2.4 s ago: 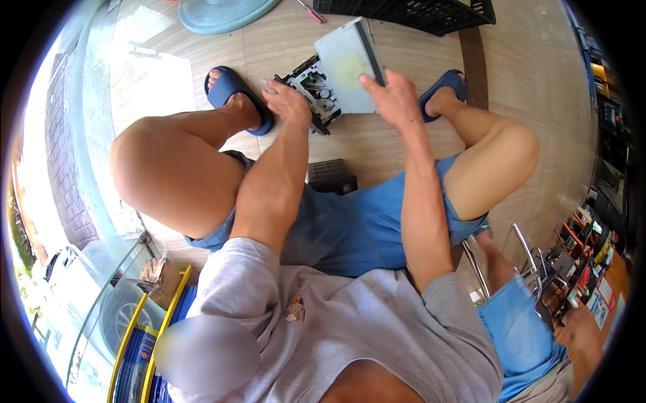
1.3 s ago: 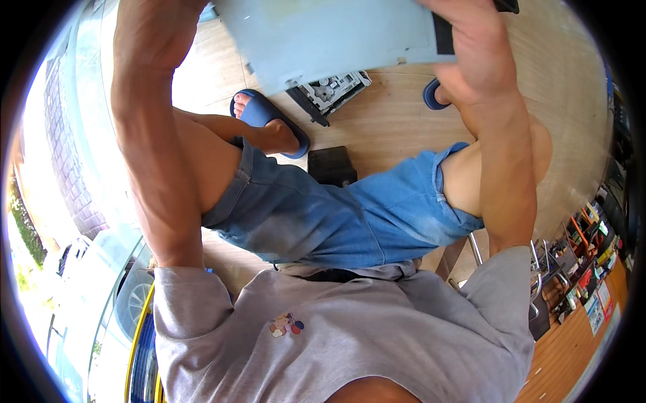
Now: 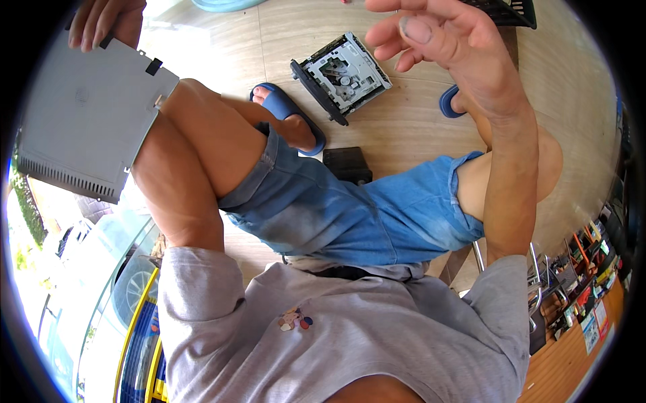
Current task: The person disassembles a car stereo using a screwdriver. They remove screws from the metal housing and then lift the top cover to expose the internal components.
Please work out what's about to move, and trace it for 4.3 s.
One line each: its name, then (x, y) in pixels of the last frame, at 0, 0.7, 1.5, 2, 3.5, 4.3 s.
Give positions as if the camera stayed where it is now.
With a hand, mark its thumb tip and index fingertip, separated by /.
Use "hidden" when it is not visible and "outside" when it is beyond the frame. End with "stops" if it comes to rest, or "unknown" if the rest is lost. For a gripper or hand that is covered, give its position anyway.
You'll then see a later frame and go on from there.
grey metal stereo cover plate: (89, 119) (171, 217) (166, 212) (183, 205) (308, 79) (311, 50)
right hand: (410, 19)/(379, 6) (382, 43)/(364, 25) (286, 137)/(282, 104) (266, 208)/(289, 180) (423, 22)/(395, 41) (426, 14)/(418, 49)

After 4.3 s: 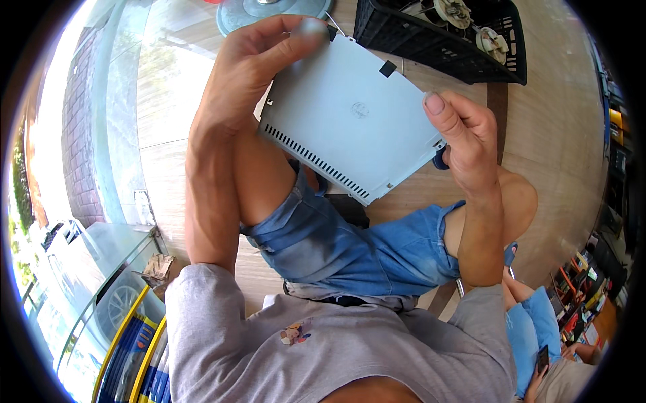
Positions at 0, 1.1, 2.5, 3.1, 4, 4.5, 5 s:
grey metal stereo cover plate: (348, 119) (366, 118) (345, 124) (345, 125) (342, 122) (377, 131) (415, 117)
left hand: (315, 41)/(324, 34) (335, 44)/(340, 36) (297, 24)/(302, 24) (308, 21)/(309, 19) (295, 25)/(295, 22) (323, 30)/(327, 26) (394, 20)/(389, 15)
right hand: (429, 102)/(420, 122) (432, 123)/(431, 137) (427, 93)/(415, 105) (418, 97)/(405, 108) (423, 93)/(410, 108) (423, 109)/(403, 104) (486, 107)/(469, 125)

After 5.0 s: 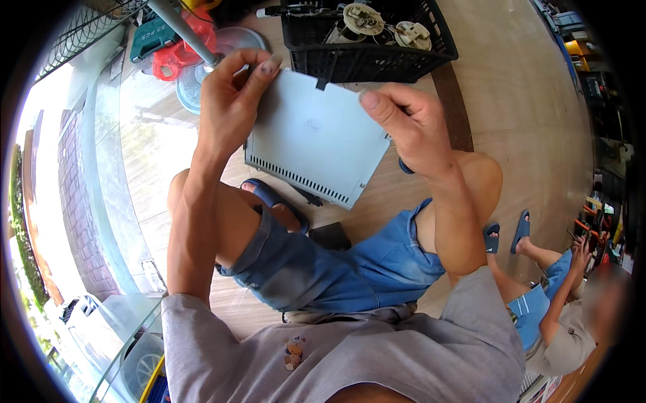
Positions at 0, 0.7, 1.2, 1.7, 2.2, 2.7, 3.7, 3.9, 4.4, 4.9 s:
grey metal stereo cover plate: (313, 136) (328, 98) (316, 96) (333, 114) (373, 108) (418, 82) (413, 97) (408, 97) (401, 104) (404, 95)
left hand: (272, 64)/(273, 60) (299, 60)/(330, 54) (271, 48)/(331, 33) (262, 64)/(335, 50) (303, 61)/(344, 69) (335, 112)/(353, 108) (339, 124)/(353, 118) (341, 124)/(352, 119) (333, 118)/(342, 119) (351, 95)/(348, 111)
right hand: (363, 98)/(366, 122) (320, 149)/(330, 140) (283, 183)/(301, 149) (325, 105)/(371, 48) (417, 67)/(418, 54) (479, 59)/(460, 51) unknown

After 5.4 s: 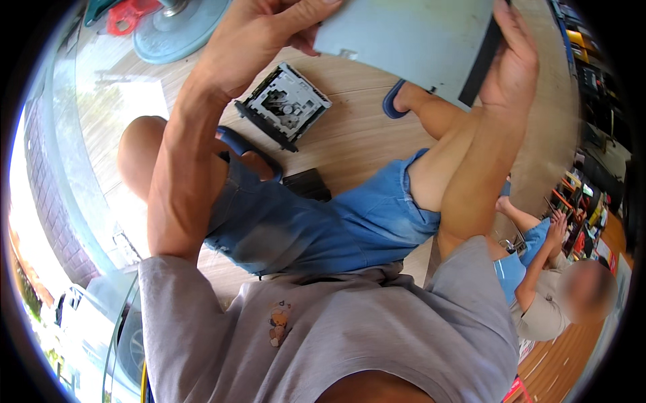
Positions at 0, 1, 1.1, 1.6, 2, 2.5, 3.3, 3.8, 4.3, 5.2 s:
grey metal stereo cover plate: (414, 30) hidden hidden hidden hidden outside outside outside outside (95, 20)
left hand: outside/(329, 24) outside outside unknown
right hand: (502, 0)/outside (495, 170)/(495, 163) (459, 166)/(462, 160) (461, 189)/(468, 181) (450, 211)/(465, 196) (408, 181)/(426, 162) (399, 176)/(414, 155) (397, 170)/(412, 150) (425, 113)/(439, 97) (385, 147)/(385, 145)

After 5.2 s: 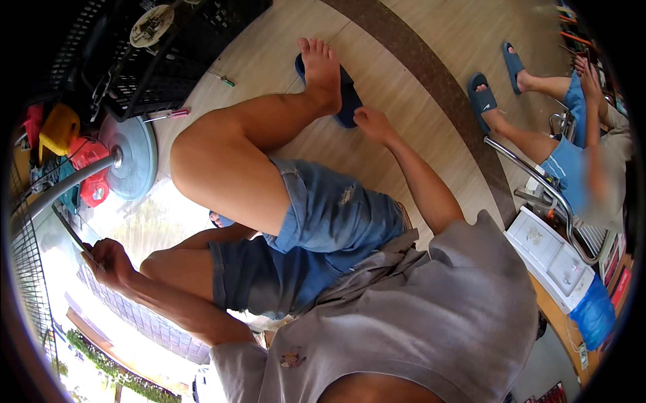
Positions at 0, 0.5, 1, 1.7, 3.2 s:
grey metal stereo cover plate: (77, 238) (78, 248) (78, 247) (85, 265) (89, 270)
left hand: (82, 254)/(82, 243) (87, 265)/(85, 254) (88, 266)/(87, 255) (96, 282)/(93, 272) (100, 288)/(99, 280)
right hand: (354, 118)/(355, 114) (332, 78)/(332, 73) (330, 88)/(330, 75) (328, 89)/(333, 71) (337, 110)/(331, 90)

